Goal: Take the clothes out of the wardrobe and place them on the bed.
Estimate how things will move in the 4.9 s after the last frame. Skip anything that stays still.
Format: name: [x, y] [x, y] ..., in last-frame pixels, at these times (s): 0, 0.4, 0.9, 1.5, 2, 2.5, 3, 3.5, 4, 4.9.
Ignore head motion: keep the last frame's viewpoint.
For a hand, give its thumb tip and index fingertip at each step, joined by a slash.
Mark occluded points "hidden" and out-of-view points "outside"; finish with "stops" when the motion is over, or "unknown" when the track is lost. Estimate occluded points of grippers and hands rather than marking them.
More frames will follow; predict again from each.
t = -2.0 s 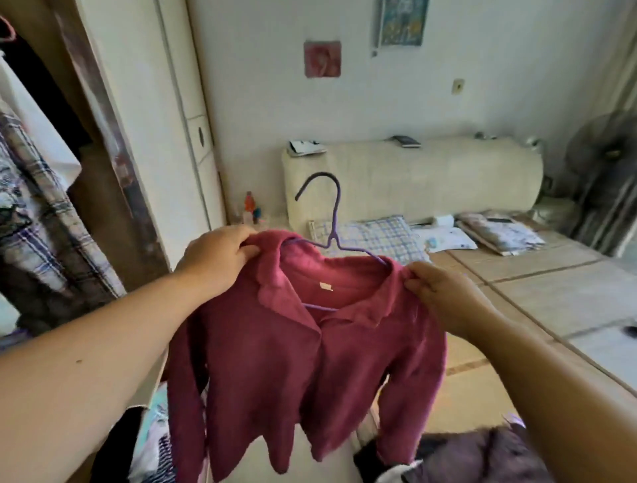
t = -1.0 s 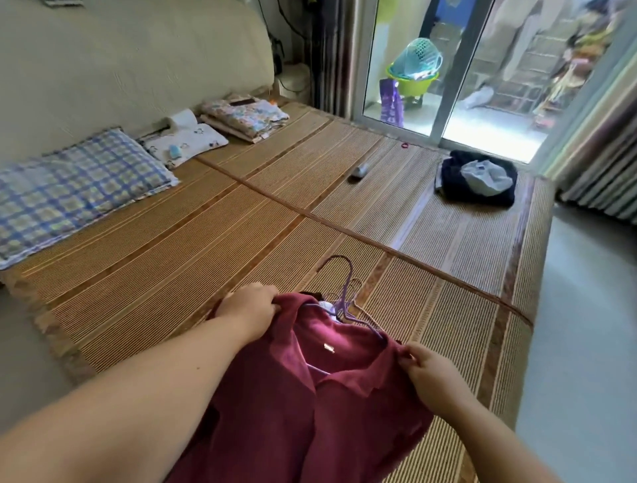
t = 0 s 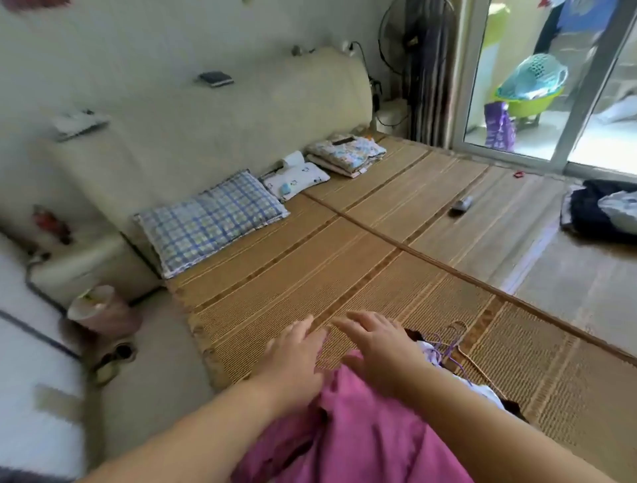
left hand: [335, 363]/[328, 318] outside unknown
right hand: [339, 354]/[328, 310] outside unknown

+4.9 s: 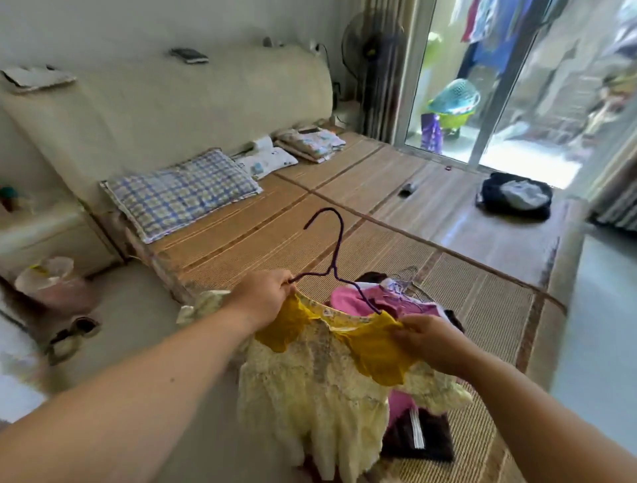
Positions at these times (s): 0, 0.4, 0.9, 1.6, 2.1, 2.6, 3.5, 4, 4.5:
floral dress with yellow collar on hanger: [323, 388] [386, 351] [394, 334] [358, 318] stops
left hand: [293, 279]/[292, 283] [395, 259]/[391, 261] [379, 277]/[380, 280] [330, 242]/[322, 216] outside unknown
right hand: [390, 333]/[395, 344] [462, 308]/[462, 313] [439, 303]/[440, 309] [332, 230]/[323, 209] outside unknown

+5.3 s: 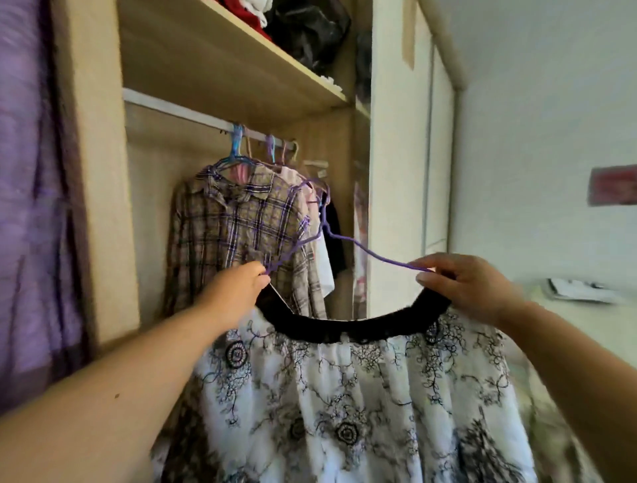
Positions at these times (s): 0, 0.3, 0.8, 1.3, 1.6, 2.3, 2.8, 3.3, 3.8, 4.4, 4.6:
white blouse with black pattern on hanger: [348, 408] outside hidden hidden hidden hidden hidden hidden hidden hidden hidden
plaid shirt on hanger: [244, 244] [244, 244] [244, 244] [244, 244] [244, 244] [244, 244] [244, 244] [244, 244] [244, 244] [244, 244] [275, 249]
left hand: [265, 274]/[256, 286] [314, 333]/[307, 346] outside unknown
right hand: [413, 278]/[409, 271] [437, 421]/[436, 381] unknown

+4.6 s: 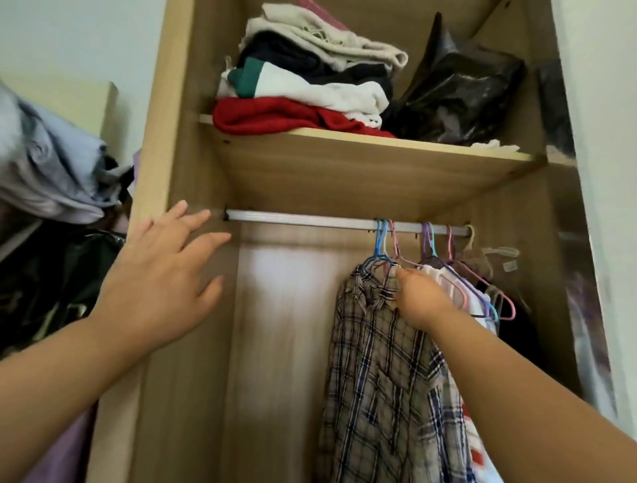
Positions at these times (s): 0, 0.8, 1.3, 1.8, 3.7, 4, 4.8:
plaid shirt on hanger: [388, 388] [373, 355] [383, 377] outside hidden hidden hidden
left hand: [220, 278]/[219, 241] [217, 279]/[207, 262] [212, 281]/[204, 263] [335, 396]/[328, 334] unknown
right hand: [400, 297]/[398, 281] [396, 272]/[389, 269] [415, 279]/[406, 266] [509, 443]/[478, 405] unknown

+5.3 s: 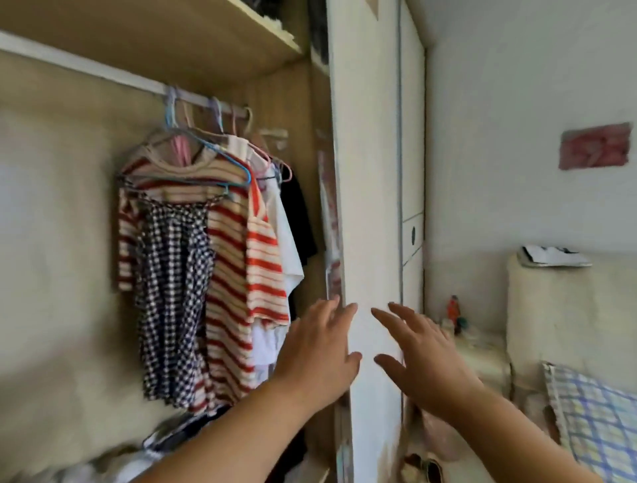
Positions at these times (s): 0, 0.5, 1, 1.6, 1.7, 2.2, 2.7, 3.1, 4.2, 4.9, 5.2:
black T-shirt on hanger: [299, 224] [299, 224] [299, 224] [260, 209] [246, 210] [177, 213] [146, 228] [200, 212] [208, 201] [329, 302] [358, 350]
bunch of striped, checked and white clothes on hangers: [219, 274] [219, 274] [220, 239] [181, 235] [165, 236] [50, 254] [64, 258] [115, 259] [83, 256] [79, 283] [79, 283]
left hand: [366, 340]/[360, 289] [247, 188]/[230, 148] [261, 147]/[242, 141] [221, 152]/[200, 140] [215, 145]/[190, 142] [115, 119]/[89, 114] [100, 146]/[68, 124] [128, 156]/[109, 122] [81, 155]/[46, 98] [230, 232]/[210, 200] [263, 274]/[265, 281]
right hand: [371, 351]/[371, 298] [268, 173]/[271, 147] [253, 139]/[252, 147] [201, 136]/[200, 149] [184, 139]/[178, 143] [88, 114]/[88, 134] [105, 133]/[99, 135] [162, 116]/[155, 118] [196, 111]/[181, 104] [332, 224]/[316, 220] [379, 265]/[363, 258]

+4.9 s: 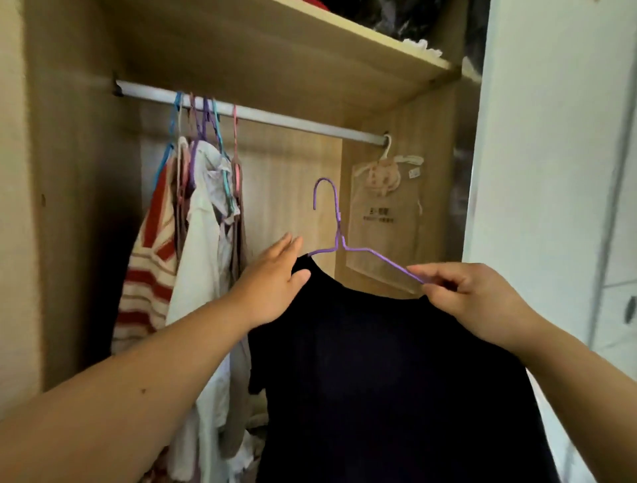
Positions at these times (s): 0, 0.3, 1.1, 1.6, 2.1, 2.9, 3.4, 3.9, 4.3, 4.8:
black T-shirt on hanger: [393, 388] [405, 482] hidden hidden hidden hidden hidden hidden hidden hidden
left hand: [307, 268]/[299, 232] [331, 321]/[332, 330] unknown
right hand: [422, 284]/[400, 275] [474, 369]/[451, 348] unknown

